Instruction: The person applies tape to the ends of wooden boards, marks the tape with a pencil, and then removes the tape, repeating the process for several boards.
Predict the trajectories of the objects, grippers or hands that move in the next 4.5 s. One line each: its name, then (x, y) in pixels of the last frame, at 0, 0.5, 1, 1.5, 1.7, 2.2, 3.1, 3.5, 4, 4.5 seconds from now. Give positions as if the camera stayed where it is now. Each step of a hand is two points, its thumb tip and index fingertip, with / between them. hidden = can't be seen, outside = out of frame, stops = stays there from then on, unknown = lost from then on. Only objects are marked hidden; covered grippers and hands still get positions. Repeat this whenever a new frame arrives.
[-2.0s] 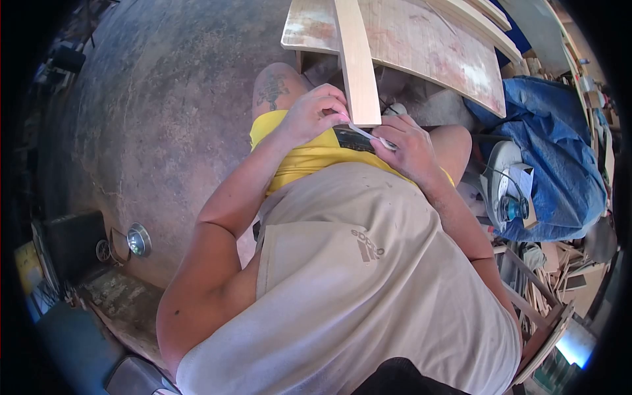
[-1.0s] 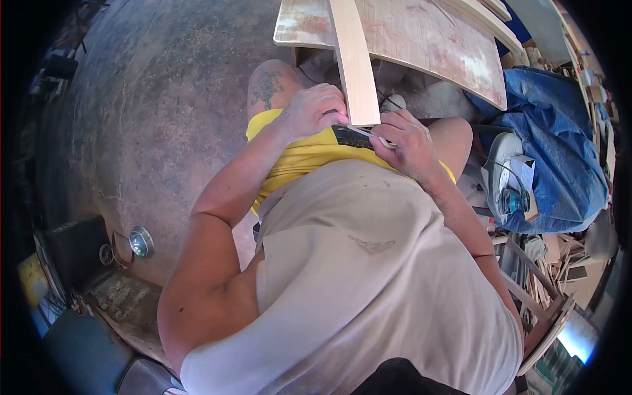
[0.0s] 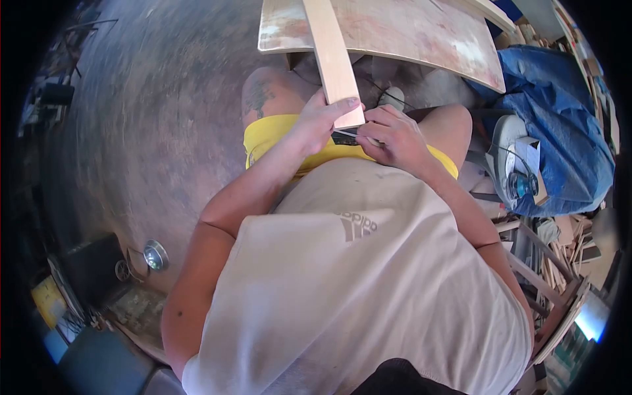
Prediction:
long pale wooden board: (330, 49) (337, 42) (340, 37) (352, 39) (350, 31) (363, 19) (365, 19) (364, 16) (357, 15) (349, 3)
roll of white masking tape: (376, 142) (382, 131) hidden hidden hidden (388, 101) (389, 108) (381, 97) (387, 100) (382, 94)
left hand: (350, 95)/(354, 94) (352, 99)/(353, 96) (352, 99)/(355, 96) (354, 132)/(375, 95) (353, 127)/(368, 101) (358, 128)/(364, 105) (352, 131)/(362, 103) (363, 130)/(363, 108) (363, 123)/(358, 116) (366, 113)/(358, 111)
right hand: (364, 140)/(367, 135) (368, 137)/(376, 131) (368, 130)/(375, 126) (373, 132)/(380, 126) (374, 132)/(380, 125) (384, 125)/(386, 118) (387, 131)/(389, 128) (376, 121)/(378, 115) (382, 118)/(378, 109) (380, 115)/(380, 109)

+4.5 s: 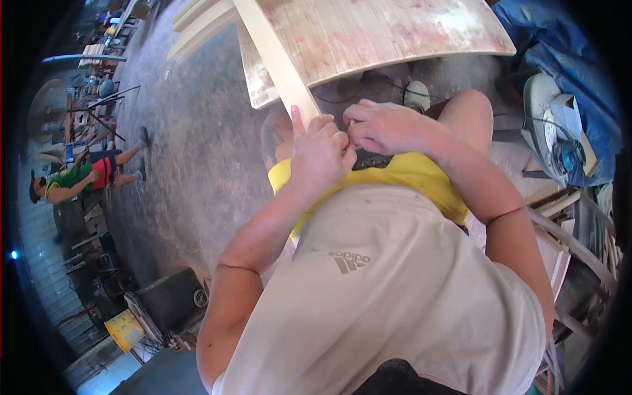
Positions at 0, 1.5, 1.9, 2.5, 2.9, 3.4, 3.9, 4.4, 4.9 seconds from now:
roll of white masking tape: (355, 124) hidden (354, 31) (360, 33) stops
left hand: (349, 147)/(342, 147) (352, 149)/(347, 149) (351, 152)/(348, 147) (350, 156)/(350, 146) (349, 159)/(353, 144) (347, 160)/(357, 136) (322, 132)/(298, 98) (314, 129)/(299, 106) (319, 132)/(295, 108)
right hand: (362, 145)/(361, 139) (358, 65)/(362, 63) (349, 43)/(347, 21) (351, 46)/(355, 19) (356, 156)/(350, 148) (349, 152)/(343, 153) (345, 150)/(343, 150) (341, 152)/(339, 150) (337, 144)/(339, 146)

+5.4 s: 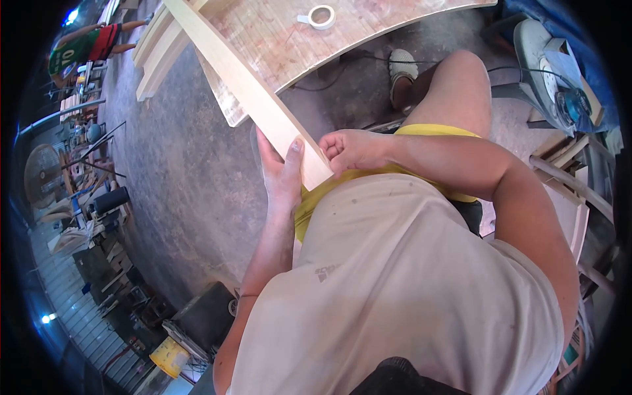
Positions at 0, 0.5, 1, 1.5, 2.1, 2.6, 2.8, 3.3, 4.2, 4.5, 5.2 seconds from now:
long pale wooden board: (237, 79) (234, 80) (210, 65) (205, 59) (199, 64) (155, 123) (133, 132) (117, 128) (120, 130) (120, 133) (212, 52)
light wooden pencil: hidden hidden outside outside outside (370, 277) (360, 265) (342, 268) (338, 259) (353, 296) (328, 64)
left hand: (298, 141)/(267, 120) (296, 144)/(266, 121) (292, 145)/(264, 120) (250, 146)/(302, 115) (259, 180)/(313, 120) (180, 202)/(245, 101) (159, 203)/(217, 93) (137, 194)/(192, 84) (132, 193)/(190, 82) (133, 195)/(185, 83) (240, 98)/(295, 83)
right hand: (325, 166)/(322, 158) (305, 143)/(308, 155) (307, 88)/(311, 109) outside outside (292, 255)/(289, 266) (269, 226)/(260, 259) (226, 222)/(221, 263) (242, 220)/(229, 248) (228, 233)/(214, 273) (277, 93)/(282, 95)

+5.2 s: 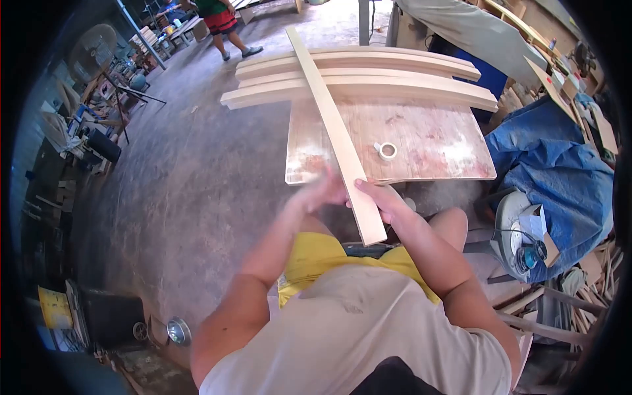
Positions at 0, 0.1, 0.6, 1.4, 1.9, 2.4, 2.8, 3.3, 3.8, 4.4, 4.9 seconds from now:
long pale wooden board: (335, 128) (336, 129) (355, 134) (340, 158) (348, 124) (307, 122) (293, 128) (309, 106) (321, 123) (331, 131) (335, 153)
light wooden pencil: (387, 183) (380, 186) (506, 249) (401, 165) (365, 153) (333, 143) (311, 138) (326, 123) (344, 128) (396, 133) (383, 133)
left hand: (331, 168)/(357, 183) (322, 133)/(353, 147) (289, 87)/(311, 84) (243, 204)/(265, 192) (228, 258)/(211, 244) (272, 254)/(267, 262) (285, 197)/(281, 208) (310, 140)/(305, 153) (330, 135)/(326, 147) (335, 150)/(334, 153) (313, 169)/(316, 162)
right hand: (355, 181)/(349, 184) (352, 183)/(349, 184) (487, 255)/(483, 240) (384, 139)/(374, 137) (363, 108)/(356, 111) (306, 123)/(304, 127) (293, 136)/(292, 137) (306, 128)/(307, 128) (327, 128)/(327, 128) (405, 130)/(404, 123) (395, 130)/(400, 122)

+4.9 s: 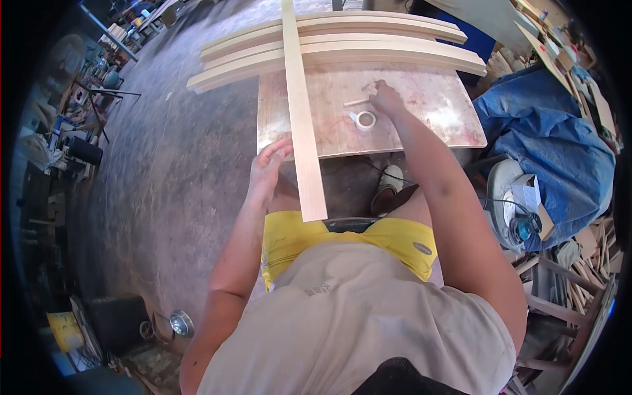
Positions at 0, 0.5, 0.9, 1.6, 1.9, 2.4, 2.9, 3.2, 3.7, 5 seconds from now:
roll of white masking tape: (365, 120) (361, 120) (345, 147) (330, 222) (330, 240) (325, 238) (326, 237) (326, 237) (325, 237) (331, 233)
left hand: (282, 149)/(285, 141) (285, 146)/(288, 142) (335, 157)/(331, 137) (294, 217)/(294, 216) (296, 231)/(295, 228) (295, 216)/(296, 213) (299, 215)/(300, 210) (299, 215)/(300, 210) (299, 215)/(300, 210) (306, 202)/(304, 203)
right hand: (372, 97)/(377, 88) (361, 132)/(363, 122) (348, 169)/(351, 158) (322, 236)/(326, 213) (320, 254)/(317, 232) (316, 252)/(317, 230) (322, 249)/(317, 229) stops

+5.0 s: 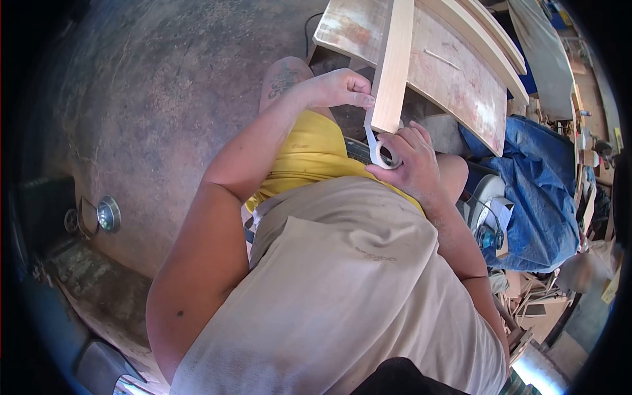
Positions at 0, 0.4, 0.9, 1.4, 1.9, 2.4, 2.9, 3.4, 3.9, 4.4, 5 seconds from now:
long pale wooden board: (396, 55) (396, 55) (395, 58) (411, 53) (441, 41) (455, 47) (452, 44) (453, 44) (439, 39) (398, 32) (405, 39)
roll of white masking tape: (386, 155) (386, 155) (387, 154) (423, 156) (467, 159) (489, 141) (488, 136) (486, 130) (466, 113) (407, 100) (393, 107)
left hand: (371, 107)/(361, 107) (371, 114)/(366, 109) (383, 78)/(387, 91) (410, 69)/(416, 88) (442, 58)/(450, 83) (459, 63)/(467, 93) (462, 62)/(465, 80) (462, 60)/(464, 81) (441, 63)/(445, 77) (381, 78)/(383, 85) (379, 116)/(389, 87)
right hand: (374, 169)/(384, 139) (374, 170)/(383, 138) (374, 168)/(385, 138) (408, 168)/(428, 150) (451, 165)/(469, 164) (474, 154)/(483, 146) (473, 152)/(480, 141) (474, 144)/(482, 131) (452, 133)/(459, 120) (392, 124)/(401, 106) (386, 117)/(386, 103)

